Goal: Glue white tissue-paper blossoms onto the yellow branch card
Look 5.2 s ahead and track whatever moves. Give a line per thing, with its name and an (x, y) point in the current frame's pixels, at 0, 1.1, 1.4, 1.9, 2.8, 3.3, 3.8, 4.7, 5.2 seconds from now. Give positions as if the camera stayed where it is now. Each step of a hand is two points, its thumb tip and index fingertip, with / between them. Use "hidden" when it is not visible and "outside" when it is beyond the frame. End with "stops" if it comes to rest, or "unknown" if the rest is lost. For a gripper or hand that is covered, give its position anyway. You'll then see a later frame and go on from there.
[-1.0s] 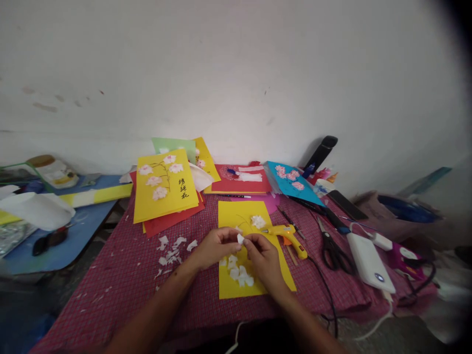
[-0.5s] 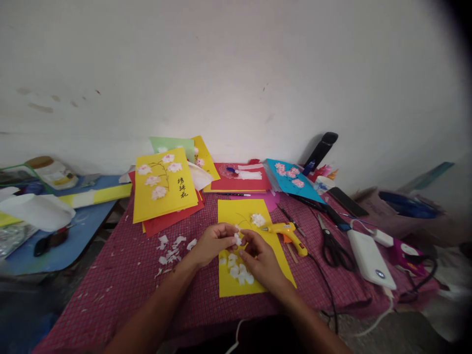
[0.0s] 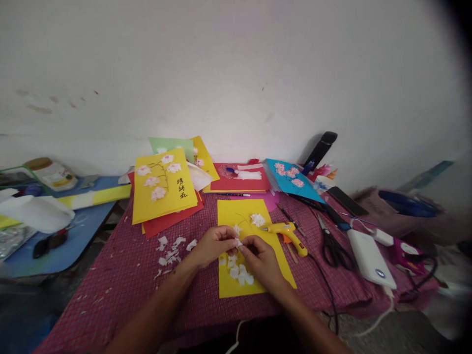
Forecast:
white tissue-paper petal: (239, 243) (240, 247) (240, 254) (244, 246) (239, 231) stops
left hand: (240, 243)/(238, 241) (241, 249)/(244, 239) (242, 256)/(247, 244) (236, 245)/(240, 237) (225, 234)/(231, 235) stops
right hand: (241, 246)/(241, 248) (244, 252)/(238, 247) (245, 259)/(236, 254) (250, 247)/(244, 248) (243, 229)/(244, 232) (241, 230)/(243, 233) (245, 232)/(244, 230) (253, 246)/(248, 244) (247, 255)/(243, 255)

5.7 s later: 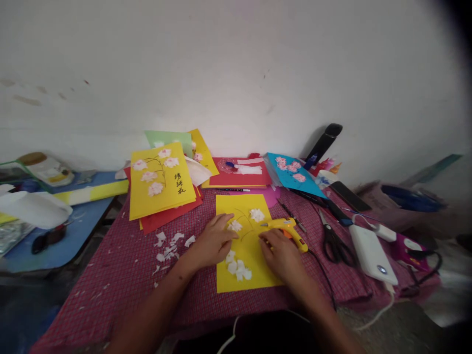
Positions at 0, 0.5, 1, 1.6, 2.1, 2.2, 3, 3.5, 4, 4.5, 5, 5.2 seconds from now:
yellow hot glue gun: (289, 227) (287, 226) (287, 226) (277, 230) (266, 228) stops
left hand: (228, 242)/(240, 238) (239, 243)/(242, 241) (233, 242)/(240, 238) (232, 240)/(242, 233) (226, 240)/(236, 238) (227, 240)/(239, 238) (228, 239)/(244, 228) stops
right hand: (263, 239)/(259, 237) (290, 233)/(290, 229) (290, 236)/(293, 233) (278, 242)/(283, 234) (268, 238)/(275, 232) (269, 238)/(275, 233) (267, 237)/(276, 226) (265, 237)/(270, 235) (267, 238)/(269, 237) (269, 238)/(270, 238) stops

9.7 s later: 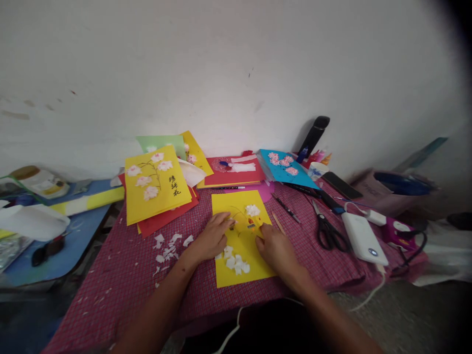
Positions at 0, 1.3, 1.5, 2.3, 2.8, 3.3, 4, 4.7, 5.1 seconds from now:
yellow hot glue gun: (252, 226) (286, 207) (283, 209) (282, 212) stops
left hand: (222, 236)/(236, 223) (222, 237)/(236, 223) (222, 236)/(236, 223) (221, 231)/(233, 220) (220, 226)/(229, 222) (219, 232)/(227, 231) (222, 246)/(224, 247) (224, 242)/(226, 245) (226, 243)/(226, 247)
right hand: (262, 237)/(259, 234) (291, 219)/(290, 221) (288, 218)/(292, 222) (277, 232)/(278, 233) (236, 248)/(237, 250) (239, 246)/(238, 247) (235, 243)/(235, 244) (233, 247)/(230, 239) (233, 243)/(231, 245)

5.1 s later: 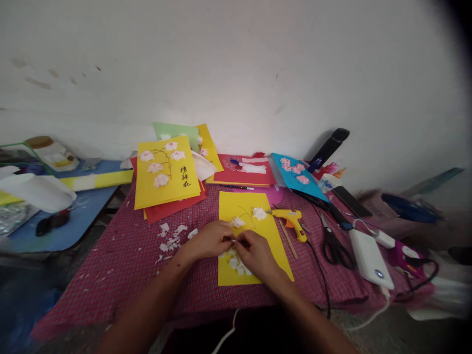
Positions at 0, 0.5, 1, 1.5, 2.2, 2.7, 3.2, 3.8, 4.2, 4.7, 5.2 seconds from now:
white tissue-paper petal: (234, 240) (243, 228) (240, 225) (241, 227) (241, 227) hidden hidden hidden hidden hidden hidden
white tissue-paper petal: hidden (241, 258) (241, 258) (241, 258) (241, 258) (239, 248) (237, 239) (236, 240) (241, 234) (239, 228) (240, 229)
left hand: (231, 242)/(231, 246) (230, 236)/(239, 235) (229, 236)/(237, 236) (227, 235)/(233, 237) (222, 230)/(229, 231) (222, 230)/(229, 230) (229, 243)/(238, 242) (231, 242)/(236, 244) (226, 233)/(232, 235) stops
right hand: (238, 243)/(237, 244) (249, 231)/(249, 234) (245, 227)/(246, 230) (250, 233)/(249, 235) (247, 236)/(243, 236) (237, 250)/(238, 252) (242, 242)/(241, 245) (238, 243)/(238, 245) (244, 235)/(245, 241) (242, 231)/(243, 236) (244, 235)/(244, 236)

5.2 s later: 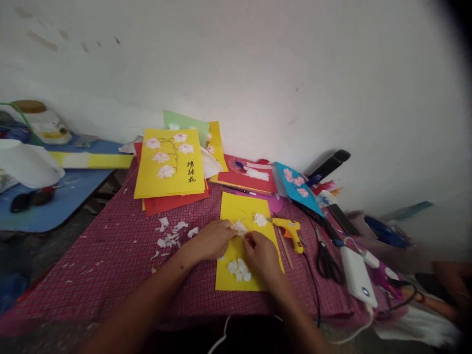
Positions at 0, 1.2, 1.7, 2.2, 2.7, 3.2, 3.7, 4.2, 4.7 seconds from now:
white tissue-paper petal: (222, 257) (222, 257) (222, 257) (222, 257) (221, 258) (243, 237) (242, 237) (242, 241) (243, 234)
left hand: (228, 239)/(235, 241) (229, 239)/(236, 240) (229, 238)/(238, 237) (227, 234)/(236, 234) (226, 233)/(235, 234) (237, 236)/(240, 237) (240, 238)/(241, 238) stops
right hand: (245, 239)/(244, 240) (243, 241)/(240, 238) (245, 241)/(241, 235) (246, 243)/(242, 237) (227, 260)/(224, 259) (245, 239)/(244, 244) (242, 240)/(241, 242) (245, 241)/(244, 244) (246, 234)/(246, 241)

